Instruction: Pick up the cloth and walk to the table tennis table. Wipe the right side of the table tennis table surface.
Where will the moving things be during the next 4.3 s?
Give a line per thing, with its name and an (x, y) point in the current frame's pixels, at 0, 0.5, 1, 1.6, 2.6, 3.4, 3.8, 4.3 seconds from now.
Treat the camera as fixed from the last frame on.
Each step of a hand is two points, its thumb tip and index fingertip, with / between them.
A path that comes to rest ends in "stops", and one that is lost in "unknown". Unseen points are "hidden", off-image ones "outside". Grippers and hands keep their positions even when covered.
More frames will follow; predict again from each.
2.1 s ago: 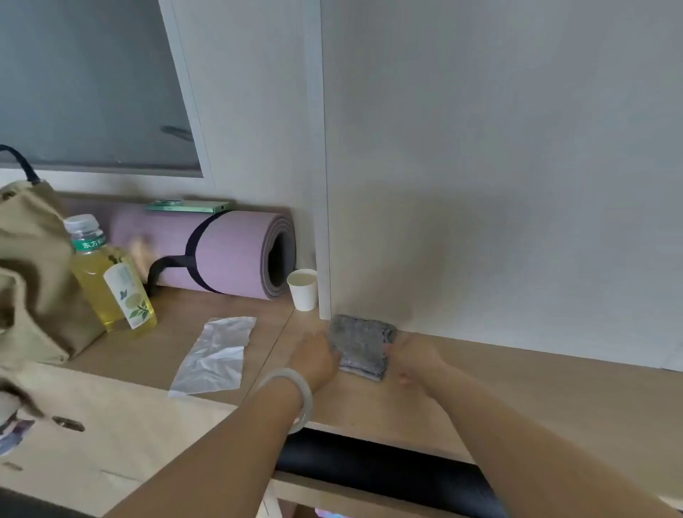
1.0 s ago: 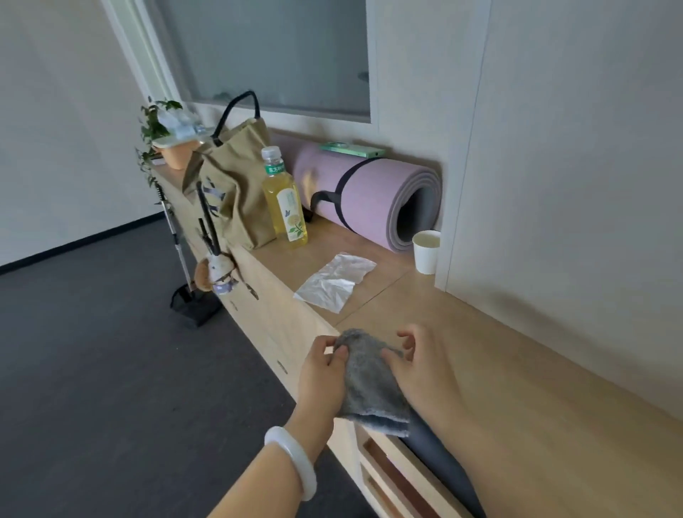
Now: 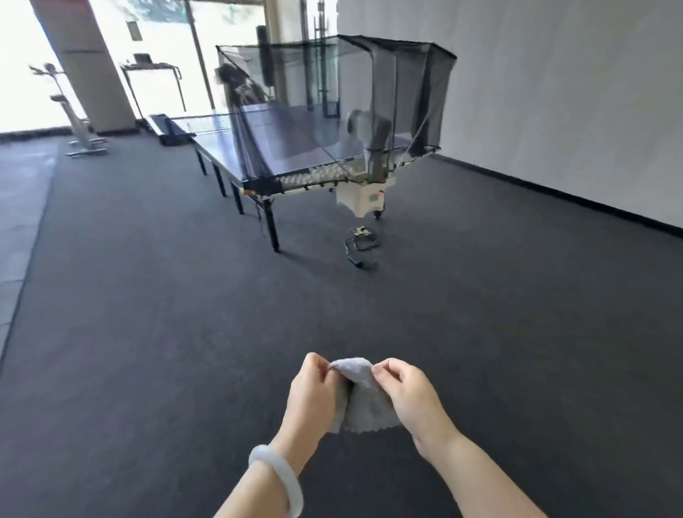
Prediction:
gray scalloped-edge cloth: (362, 396) (228, 279) (158, 234) (172, 174) (238, 143) (249, 171) stops
left hand: (329, 372)/(328, 378) (211, 275)/(207, 266) (150, 240)/(143, 232) (165, 176)/(163, 176) (242, 144)/(240, 143) (252, 161)/(258, 160) stops
right hand: (375, 372)/(370, 391) (231, 277)/(219, 269) (168, 234)/(166, 234) (181, 175)/(173, 171) (244, 141)/(243, 140) (254, 170)/(261, 170) (249, 168)/(260, 169) (246, 171)/(256, 171)

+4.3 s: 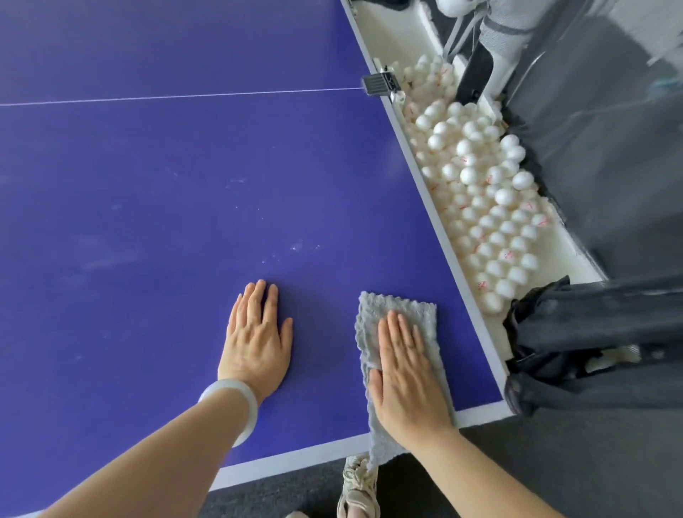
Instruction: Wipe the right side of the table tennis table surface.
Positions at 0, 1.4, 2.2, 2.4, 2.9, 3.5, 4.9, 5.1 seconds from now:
gray scalloped-edge cloth: (404, 371) (370, 301) (375, 236) (398, 252) (390, 234) (403, 203) (370, 205) (359, 249)
left hand: (285, 318)/(267, 287) (281, 318)/(268, 295) (285, 253)/(266, 238) (285, 255)/(266, 238) (285, 255)/(266, 237) (284, 256)/(265, 238) (266, 258)/(263, 236) (266, 258)/(263, 239)
right hand: (377, 365)/(390, 323) (349, 273)/(366, 240) (353, 215)/(365, 188) (375, 237)/(373, 211) (368, 221)/(358, 198) (383, 182)/(387, 162) (351, 184)/(352, 161) (339, 232)/(336, 206)

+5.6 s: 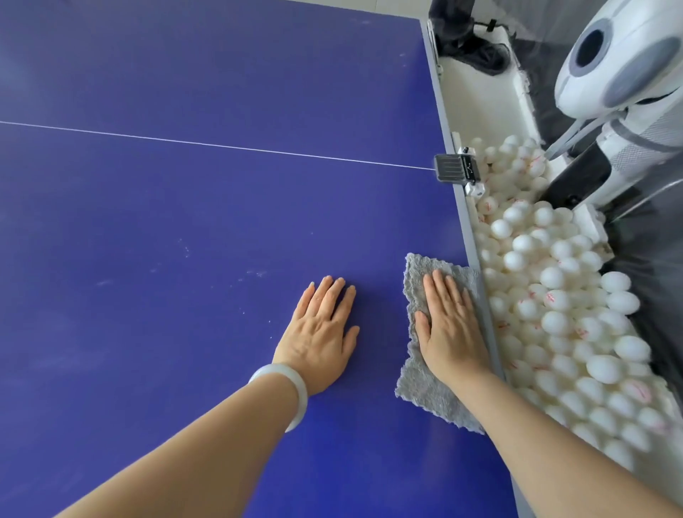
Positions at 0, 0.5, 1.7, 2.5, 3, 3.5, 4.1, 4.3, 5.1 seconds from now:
gray scalloped-edge cloth: (448, 341) (438, 272) (451, 279) (405, 360) (377, 409) (334, 468) (275, 484) (303, 378) (211, 320)
left hand: (354, 321)/(349, 283) (354, 324)/(347, 294) (353, 320)/(348, 285) (288, 413)/(291, 371) (286, 409)/(292, 366) (377, 434)/(366, 379) (321, 453)/(331, 398) (340, 357)/(349, 316) (243, 288)/(243, 252)
right hand: (423, 311)/(430, 277) (415, 251)/(416, 222) (423, 261)/(423, 230) (382, 329)/(402, 294) (354, 374)/(380, 336) (398, 356)/(405, 320) (369, 365)/(384, 322) (373, 363)/(385, 323) (363, 258)/(388, 235)

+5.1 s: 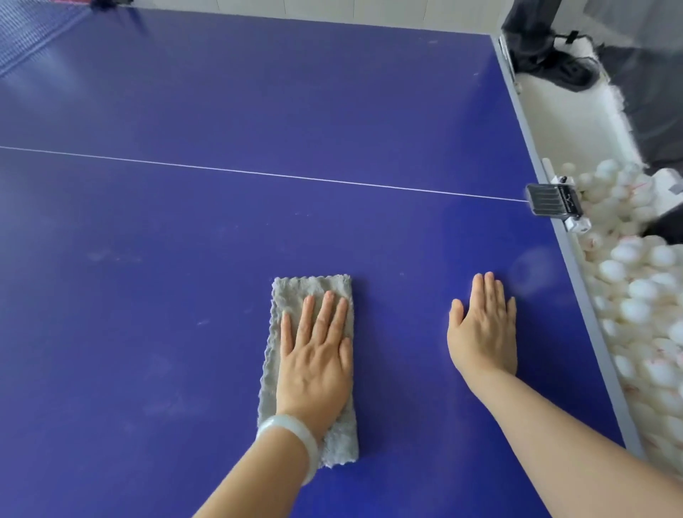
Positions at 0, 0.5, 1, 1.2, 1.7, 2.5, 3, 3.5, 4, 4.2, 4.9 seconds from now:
gray scalloped-edge cloth: (309, 370) (356, 291) (402, 301) (334, 278) (334, 279) (310, 235) (258, 280) (259, 280) (211, 312) (282, 386) (223, 367)
left hand: (341, 337)/(338, 296) (387, 271)/(392, 239) (437, 290)/(452, 259) (361, 255)/(364, 225) (363, 257)/(365, 224) (336, 213)/(338, 188) (282, 256)/(283, 225) (286, 255)/(285, 225) (235, 288)/(231, 254) (316, 369)/(317, 326) (250, 339)/(238, 299)
right hand: (459, 302)/(485, 277) (461, 301)/(486, 274) (462, 303)/(483, 275) (461, 304)/(483, 275) (446, 248)/(477, 229) (444, 250)/(476, 232) (442, 253)/(473, 235) (353, 285)/(373, 254) (353, 283)/(372, 253) (353, 283)/(372, 253) (355, 405)/(367, 362)

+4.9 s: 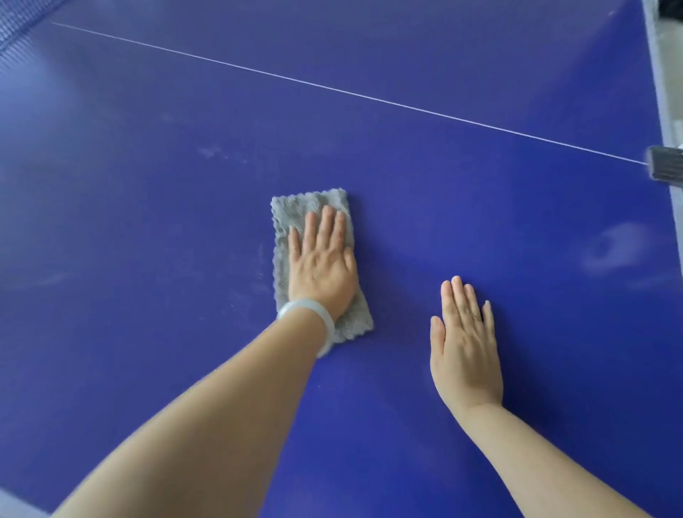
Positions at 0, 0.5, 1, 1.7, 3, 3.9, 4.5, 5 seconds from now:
gray scalloped-edge cloth: (318, 267) (288, 290) (288, 358) (253, 412) (236, 468) (183, 458) (186, 435) (174, 312)
left hand: (346, 247)/(338, 210) (311, 275)/(313, 236) (320, 355)/(333, 310) (287, 404)/(297, 350) (282, 455)/(285, 395) (223, 453)/(229, 394) (221, 452)/(244, 397) (205, 305)/(217, 263)
right hand: (439, 320)/(452, 288) (438, 318)/(453, 283) (449, 317)/(453, 282) (432, 360)/(453, 316) (311, 412)/(342, 370) (295, 390)/(329, 355) (291, 394)/(329, 355) (290, 393)/(328, 355)

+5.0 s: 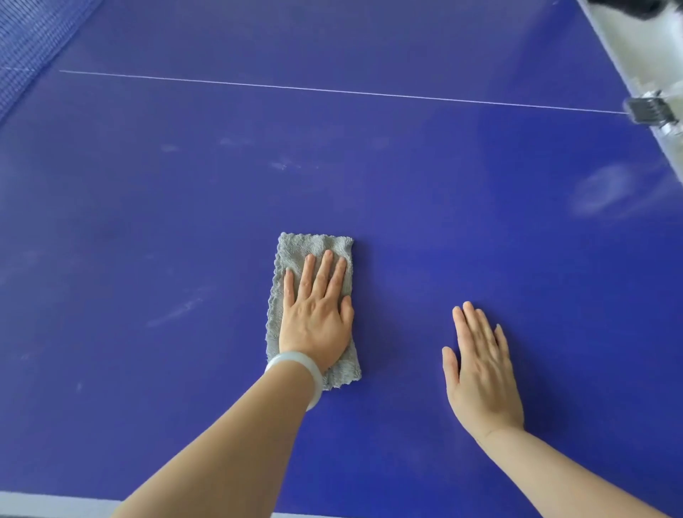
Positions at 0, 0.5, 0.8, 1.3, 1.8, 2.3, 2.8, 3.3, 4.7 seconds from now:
gray scalloped-edge cloth: (314, 310) (314, 309) (353, 304) (310, 270) (299, 215) (325, 196) (306, 218) (383, 189) (319, 156)
left hand: (343, 296)/(339, 257) (341, 295)/(340, 257) (381, 300)/(392, 266) (339, 258)/(330, 222) (319, 201)/(314, 171) (348, 185)/(352, 159) (329, 206)/(324, 175) (410, 181)/(419, 158) (338, 141)/(334, 117)
right hand: (451, 347)/(463, 311) (439, 238)/(457, 214) (434, 224)/(452, 203) (434, 223)/(454, 203) (435, 224)/(453, 203) (434, 221)/(451, 204) (435, 196)/(452, 172) (437, 182)/(461, 164) (406, 145)/(426, 129)

